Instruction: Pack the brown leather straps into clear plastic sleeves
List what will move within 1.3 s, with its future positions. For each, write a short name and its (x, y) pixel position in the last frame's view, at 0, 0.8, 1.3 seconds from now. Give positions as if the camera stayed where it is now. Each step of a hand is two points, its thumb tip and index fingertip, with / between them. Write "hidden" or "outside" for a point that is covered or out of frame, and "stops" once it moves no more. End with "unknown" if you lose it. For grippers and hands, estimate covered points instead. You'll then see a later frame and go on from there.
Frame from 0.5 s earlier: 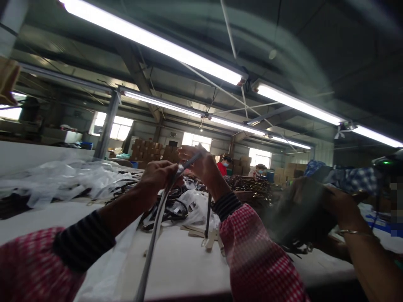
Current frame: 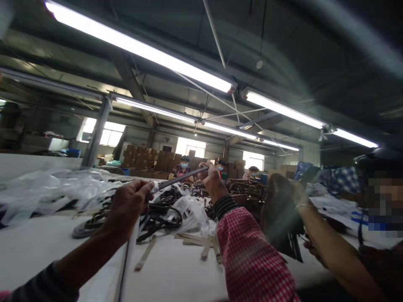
brown leather strap: (170, 182) (180, 159) (165, 143)
clear plastic sleeve: (131, 243) (167, 203) (107, 226)
left hand: (163, 184)/(155, 189) (189, 135)/(191, 136) (151, 143)/(149, 152)
right hand: (208, 152)/(202, 158) (198, 107)/(194, 126) unknown

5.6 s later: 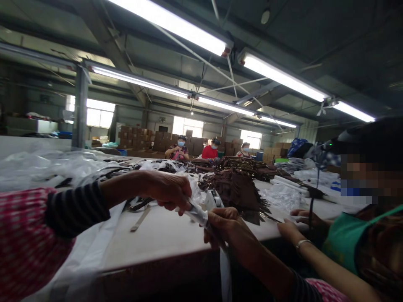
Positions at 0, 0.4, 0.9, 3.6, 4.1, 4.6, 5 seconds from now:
brown leather strap: (198, 215) (204, 218) (200, 237) (185, 272) (177, 258) (170, 256) (168, 267)
clear plastic sleeve: (219, 243) (219, 217) (210, 230) (189, 274) (178, 250) (173, 256) (170, 262)
left hand: (192, 212)/(182, 214) (192, 219)/(186, 231) (189, 251)/(195, 247) (189, 291)/(184, 292) (178, 241)/(181, 261) (175, 267)/(176, 266) (174, 254)/(169, 286)
right hand: (205, 211)/(205, 231) (215, 209)/(227, 223) (213, 236)/(207, 222) (232, 238)/(233, 245) (188, 256)/(180, 252) outside/(181, 285) (181, 248)/(175, 245)

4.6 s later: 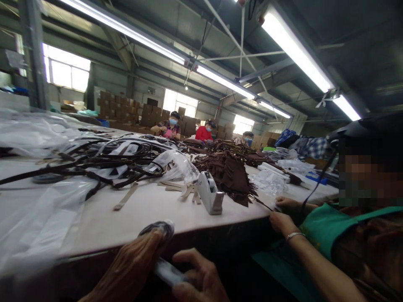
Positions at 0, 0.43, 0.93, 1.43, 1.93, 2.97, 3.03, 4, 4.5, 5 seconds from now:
brown leather strap: (161, 239) (159, 253) (161, 192) (164, 210) (152, 228) (159, 213) (158, 216) (162, 210) stops
clear plastic sleeve: (164, 239) (162, 248) (162, 186) (167, 211) (155, 228) (161, 211) (160, 215) (163, 208) (161, 210) (161, 206)
left hand: (166, 251)/(167, 248) (167, 241)/(160, 272) (166, 187)/(171, 187) (166, 230)/(165, 226) (156, 244)/(142, 237) (148, 226)/(162, 221) (144, 226)/(161, 222) (159, 220)/(161, 219) (157, 217)/(165, 218) (157, 215)/(159, 220)
right hand: (172, 292)/(172, 265) (175, 232)/(167, 229) (160, 235)/(151, 246) (172, 223)/(170, 235) (174, 229)/(174, 232) (169, 224)/(162, 216) (171, 223)/(162, 214) (164, 220)/(163, 217) (157, 206)/(160, 209) (166, 216)/(166, 211)

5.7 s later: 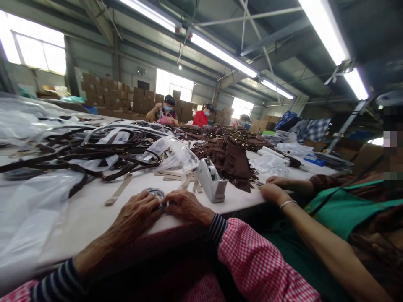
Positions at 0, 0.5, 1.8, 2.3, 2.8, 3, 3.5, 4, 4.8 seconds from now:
brown leather strap: (156, 197) (148, 177) hidden (156, 188) (157, 188) (156, 187) (154, 184) (152, 181) (149, 178)
clear plastic sleeve: (157, 195) (150, 174) hidden (157, 185) (157, 185) (157, 184) (155, 181) (153, 178) (152, 174)
beige paper strip: hidden (195, 186) (171, 179) (169, 186) (166, 186) (165, 189) (169, 182) (161, 179) (160, 179)
left hand: (163, 209)/(161, 212) (152, 172)/(151, 179) unknown
right hand: (165, 211)/(161, 207) (196, 193)/(194, 191) (171, 185)/(174, 182) (164, 188)/(168, 183) (164, 190)/(167, 190) (165, 195)/(165, 197) (167, 182)/(169, 186) (156, 183)/(159, 182) (155, 176)/(158, 180)

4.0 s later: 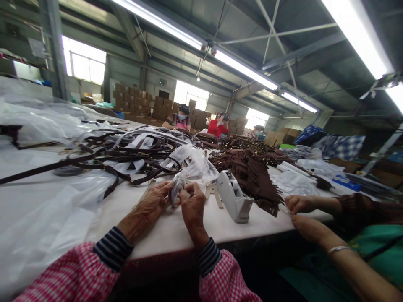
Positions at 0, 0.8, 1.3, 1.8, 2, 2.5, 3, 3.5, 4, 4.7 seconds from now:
brown leather strap: (177, 190) (176, 187) (176, 188) (186, 203) (185, 204) (184, 207) (182, 207) (182, 207) (184, 206) (185, 205)
clear plastic sleeve: (178, 187) (178, 184) (178, 184) (186, 201) (186, 202) (184, 205) (182, 206) (182, 206) (184, 204) (186, 202)
beige paper strip: (185, 190) (185, 189) (186, 194) (188, 202) (189, 205) (191, 213) (191, 215) (197, 213) (200, 217) (190, 207)
left hand: (177, 184)/(178, 186) (181, 184)/(178, 187) (180, 184)/(177, 190) (190, 214)/(185, 218) (191, 213)/(185, 216) (187, 215)/(185, 214) (188, 216)/(184, 208) (188, 217)/(190, 215) (191, 216)/(193, 217) (191, 213)/(186, 216)
right hand: (181, 193)/(184, 193) (181, 186)/(182, 190) (180, 195)/(181, 188) (189, 217)/(188, 220) (190, 214)/(188, 218) (188, 211)/(185, 205) (188, 212)/(189, 212) (184, 213)/(185, 212) (189, 211)/(191, 214) (195, 217)/(189, 218)

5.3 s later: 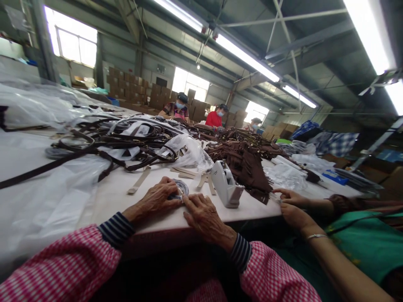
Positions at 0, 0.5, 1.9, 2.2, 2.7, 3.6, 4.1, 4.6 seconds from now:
brown leather strap: (179, 190) (179, 191) (182, 169) (182, 170) (181, 173) (177, 176) (175, 177) (169, 181)
clear plastic sleeve: (180, 188) (180, 189) (184, 168) (184, 169) (183, 172) (180, 174) (177, 174) (171, 177)
piece of clear tape: hidden hidden (246, 189) (243, 195) (191, 182) (177, 178) (175, 175) hidden
left hand: (182, 199)/(178, 198) (181, 199)/(181, 199) (178, 176)/(175, 178) (178, 177)/(175, 179) (178, 176)/(174, 182) (178, 178)/(172, 185) (177, 177)/(174, 183) (172, 172)/(173, 179)
right hand: (184, 214)/(181, 197) (182, 214)/(181, 196) (245, 188)/(247, 189) (241, 194)/(244, 198) (191, 180)/(195, 187) (177, 175)/(183, 183) (177, 172)/(186, 177) (173, 178)/(181, 182)

